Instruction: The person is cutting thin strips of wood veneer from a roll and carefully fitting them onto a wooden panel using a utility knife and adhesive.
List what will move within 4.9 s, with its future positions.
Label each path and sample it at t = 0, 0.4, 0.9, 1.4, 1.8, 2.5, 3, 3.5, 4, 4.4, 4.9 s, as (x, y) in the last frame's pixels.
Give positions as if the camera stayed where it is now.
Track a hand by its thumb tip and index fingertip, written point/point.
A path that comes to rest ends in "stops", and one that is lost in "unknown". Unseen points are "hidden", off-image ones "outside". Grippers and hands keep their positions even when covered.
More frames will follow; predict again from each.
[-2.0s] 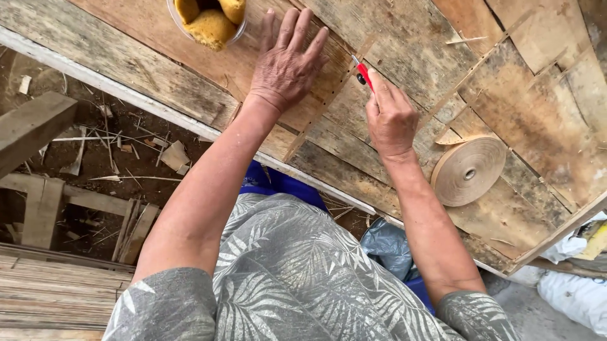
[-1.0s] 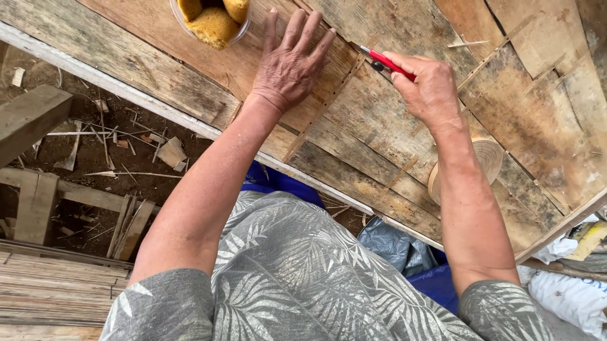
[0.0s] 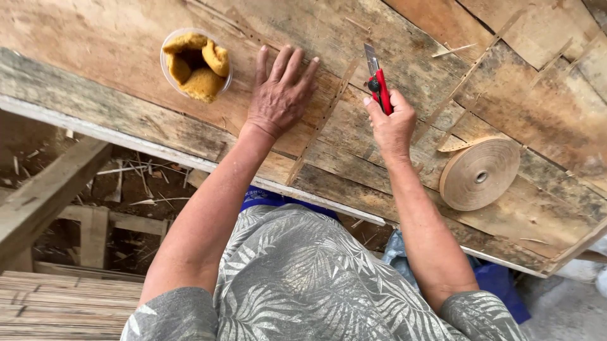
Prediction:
red utility knife: (380, 87) (347, 71) (396, 79) (415, 120) (381, 122) (407, 134) (407, 134) (407, 134) (407, 134) (407, 134) (418, 121)
left hand: (314, 83)/(317, 57) (312, 82)/(315, 58) (317, 87)/(303, 45) (320, 102)/(310, 55) (322, 110)/(322, 66) (322, 105)/(319, 65) (318, 97)/(322, 67) (327, 86)/(323, 68) (337, 81)/(316, 70) (318, 80)/(320, 59) (323, 108)/(326, 72)
right hand: (366, 98)/(373, 105) (339, 75)/(347, 70) (374, 91)/(380, 82) (388, 126)/(394, 121) (371, 130)/(372, 120) (331, 114)/(334, 84) (340, 97)/(337, 80) (339, 81)/(350, 87) (345, 76)/(349, 86) (398, 76)/(389, 78) (402, 130)/(416, 120)

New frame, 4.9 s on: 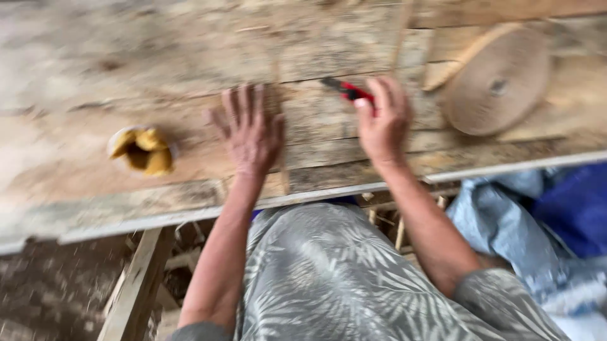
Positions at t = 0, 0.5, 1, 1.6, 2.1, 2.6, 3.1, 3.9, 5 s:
red utility knife: (357, 94) (364, 108) (469, 121) (478, 103) (460, 88) (469, 107) (495, 36) (467, 23) (434, 76)
roll of brown veneer tape: (497, 83) (497, 83) (497, 83) (533, 80) (533, 76) (534, 79) (526, 77) (508, 80) (508, 80)
left hand: (280, 116)/(260, 87) (314, 99)/(308, 74) (437, 88)/(437, 77) (443, 52)/(446, 59) (424, 64)/(439, 53) (417, 59)/(442, 52) (439, 57)/(458, 50) (406, 64)/(425, 38) (266, 195)/(219, 131)
right hand: (361, 99)/(369, 82) (366, 123)/(372, 110) (451, 137)/(457, 125) (470, 123)/(481, 105) (445, 116)/(468, 96) (464, 127)/(479, 107) (482, 57)/(502, 34) (453, 48)/(465, 38) (267, 184)/(264, 188)

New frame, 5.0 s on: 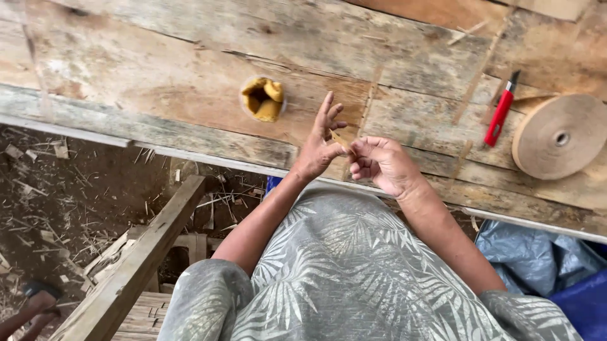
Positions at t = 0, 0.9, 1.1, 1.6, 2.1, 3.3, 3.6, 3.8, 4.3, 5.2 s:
short cut strip of brown tape: (343, 146) (245, 91) (245, 90) (246, 90) (253, 85) (368, 86) (361, 85) stops
left hand: (355, 150)/(329, 94) (231, 93)/(217, 64) (253, 108)/(243, 76) (254, 106)/(247, 78) (256, 103)/(244, 77) (354, 74)/(355, 46) (344, 74)/(353, 47) (360, 73)/(354, 46) stops
right hand: (357, 143)/(350, 148) (255, 94)/(257, 98) (258, 88)/(258, 94) (259, 85)/(258, 90) (264, 84)/(266, 88) (386, 91)/(388, 92) (374, 89)/(378, 91) (377, 87)/(380, 92) (378, 88)/(382, 92) (376, 109)/(385, 86)

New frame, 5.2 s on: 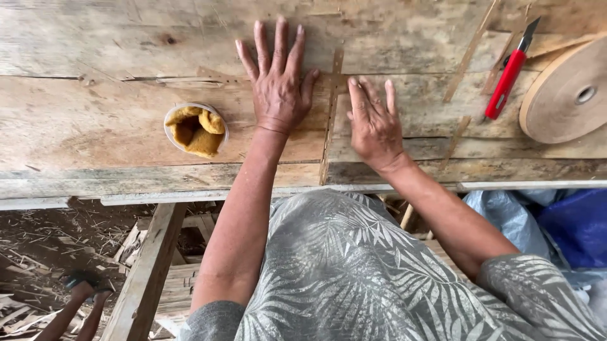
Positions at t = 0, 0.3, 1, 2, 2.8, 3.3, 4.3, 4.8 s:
left hand: (319, 65)/(299, 24) (317, 68)/(299, 26) (314, 67)/(298, 23) (294, 67)/(294, 28) (326, 107)/(301, 74) (317, 102)/(306, 76) (308, 101)/(298, 76) (308, 101)/(301, 77)
right hand: (346, 103)/(352, 80) (334, 105)/(330, 81) (350, 108)/(357, 83) (387, 148)/(387, 149) (364, 114)/(357, 99) (333, 83)/(338, 69) (318, 76)/(317, 69) (350, 75)/(346, 71)

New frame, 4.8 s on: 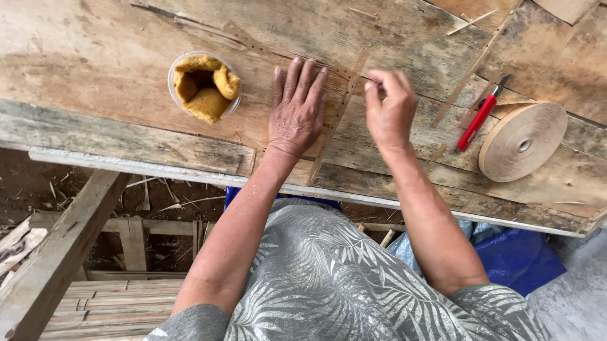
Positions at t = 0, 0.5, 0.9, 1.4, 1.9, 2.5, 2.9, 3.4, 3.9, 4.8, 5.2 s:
left hand: (324, 96)/(325, 70) (330, 83)/(345, 64) (333, 65)/(327, 39) (329, 67)/(324, 42) (319, 60)/(318, 40) (317, 64)/(317, 39) (317, 61)/(317, 38) (318, 58)/(318, 37) (319, 61)/(317, 38) (319, 58)/(318, 36) (329, 59)/(319, 34)
right hand: (370, 81)/(369, 76) (366, 92)/(374, 77) (361, 90)/(356, 77) (362, 87)/(348, 73) (357, 96)/(337, 73) (357, 81)/(335, 72) (353, 85)/(335, 73) (348, 73)/(366, 36) (338, 72)/(379, 17) (338, 58)/(379, 4) (332, 65)/(383, 12)

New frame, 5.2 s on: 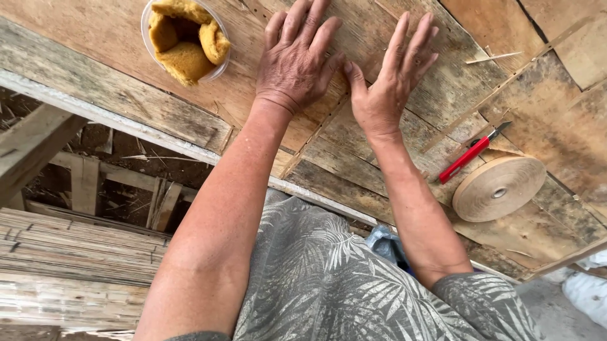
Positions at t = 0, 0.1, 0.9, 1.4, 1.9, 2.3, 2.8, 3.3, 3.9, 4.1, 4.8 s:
left hand: (339, 50)/(336, 18) (345, 56)/(333, 17) (347, 56)/(335, 16) (343, 54)/(332, 16) (338, 53)/(327, 13) (322, 75)/(346, 40) (355, 109)/(343, 50) (355, 106)/(339, 46) (328, 81)/(285, 20) (334, 82)/(302, 23) (296, 166)/(294, 134)
right hand: (341, 57)/(411, 15) (343, 61)/(420, 16) (344, 64)/(432, 42) (378, 90)/(436, 72) (373, 83)/(442, 69) (379, 81)/(446, 76) (377, 82)/(443, 74) (378, 83)/(443, 73) (382, 84)/(447, 73) (382, 83)/(442, 71) (387, 91)/(444, 71)

